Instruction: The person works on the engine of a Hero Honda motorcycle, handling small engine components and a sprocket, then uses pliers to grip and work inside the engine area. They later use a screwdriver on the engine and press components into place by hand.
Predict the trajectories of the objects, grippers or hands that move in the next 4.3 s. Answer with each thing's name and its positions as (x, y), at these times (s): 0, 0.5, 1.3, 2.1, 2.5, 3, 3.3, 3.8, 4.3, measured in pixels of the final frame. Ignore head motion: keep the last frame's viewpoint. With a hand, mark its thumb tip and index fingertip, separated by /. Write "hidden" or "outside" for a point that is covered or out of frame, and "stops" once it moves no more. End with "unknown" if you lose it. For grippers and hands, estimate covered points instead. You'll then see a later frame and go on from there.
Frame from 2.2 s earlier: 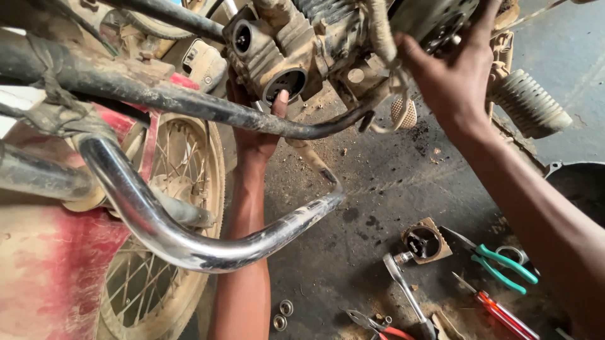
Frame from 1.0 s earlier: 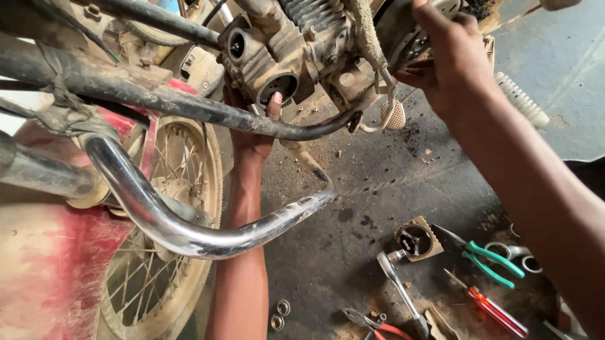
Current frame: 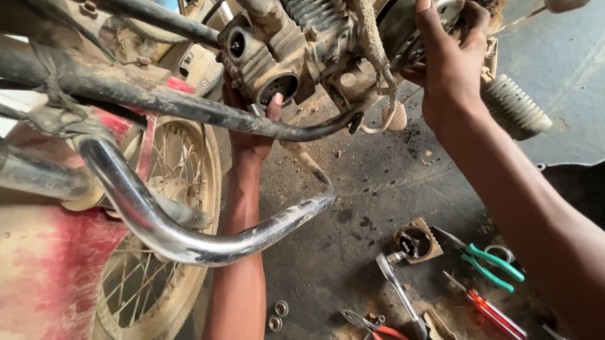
round metal flywheel: (418, 29) (422, 29) (422, 30) (421, 25) (415, 31) (398, 36) (412, 25) (412, 36) (415, 37)
small dark cam sprocket: (278, 91) (278, 90) (279, 92) (272, 96) (270, 101) (268, 100) (277, 90) (276, 101) (279, 100)
left hand: (281, 99)/(232, 64) (283, 98)/(234, 65) (275, 98)/(236, 66) (267, 105)/(230, 70) (266, 107)/(230, 72) (271, 100)/(230, 62) (270, 99)/(228, 64) (270, 107)/(244, 71) (272, 110)/(236, 70)
right hand: (425, 9)/(456, 1) (396, 34)/outside (405, 40)/(458, 14) (418, 20)/(441, 31) (418, 25)/(445, 29) (430, 9)/(410, 38) (422, 17)/(443, 33) (430, 17)/(427, 44) (423, 24)/(451, 42)

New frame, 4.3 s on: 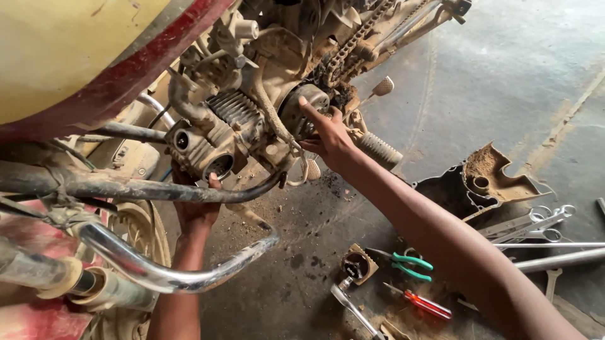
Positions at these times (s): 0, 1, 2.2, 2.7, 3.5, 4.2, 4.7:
left hand: (215, 176)/(180, 152) (220, 177)/(187, 155) (218, 175)/(176, 159) (217, 174)/(175, 156) (212, 169)/(173, 154) (219, 165)/(171, 151) (222, 157)/(147, 143)
right hand: (305, 102)/(332, 106) (319, 98)/(326, 112) (232, 183)/(228, 162) (238, 183)/(229, 159) (242, 183)/(228, 159) (232, 182)/(234, 154) (232, 183)/(232, 157)

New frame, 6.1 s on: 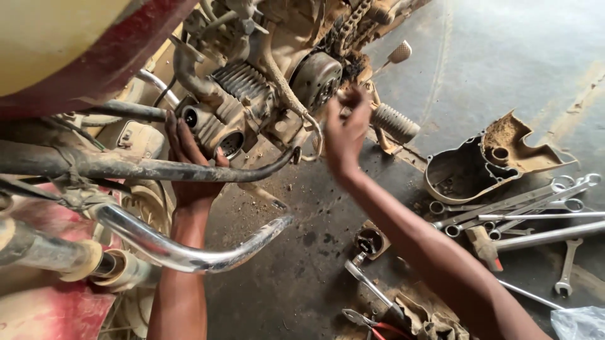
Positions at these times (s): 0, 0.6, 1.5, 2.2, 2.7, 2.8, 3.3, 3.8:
left hand: (218, 149)/(180, 120) (215, 151)/(177, 122) (214, 150)/(176, 121) (220, 148)/(178, 118) (227, 149)/(179, 118) (227, 149)/(179, 118) (228, 145)/(179, 117) (233, 146)/(164, 127)
right hand: (330, 102)/(340, 94) (300, 101)/(342, 57) (307, 92)/(350, 65) (247, 166)/(234, 141) (241, 162)/(239, 134) (240, 163)/(239, 133) (238, 164)/(234, 140) (239, 165)/(238, 137)

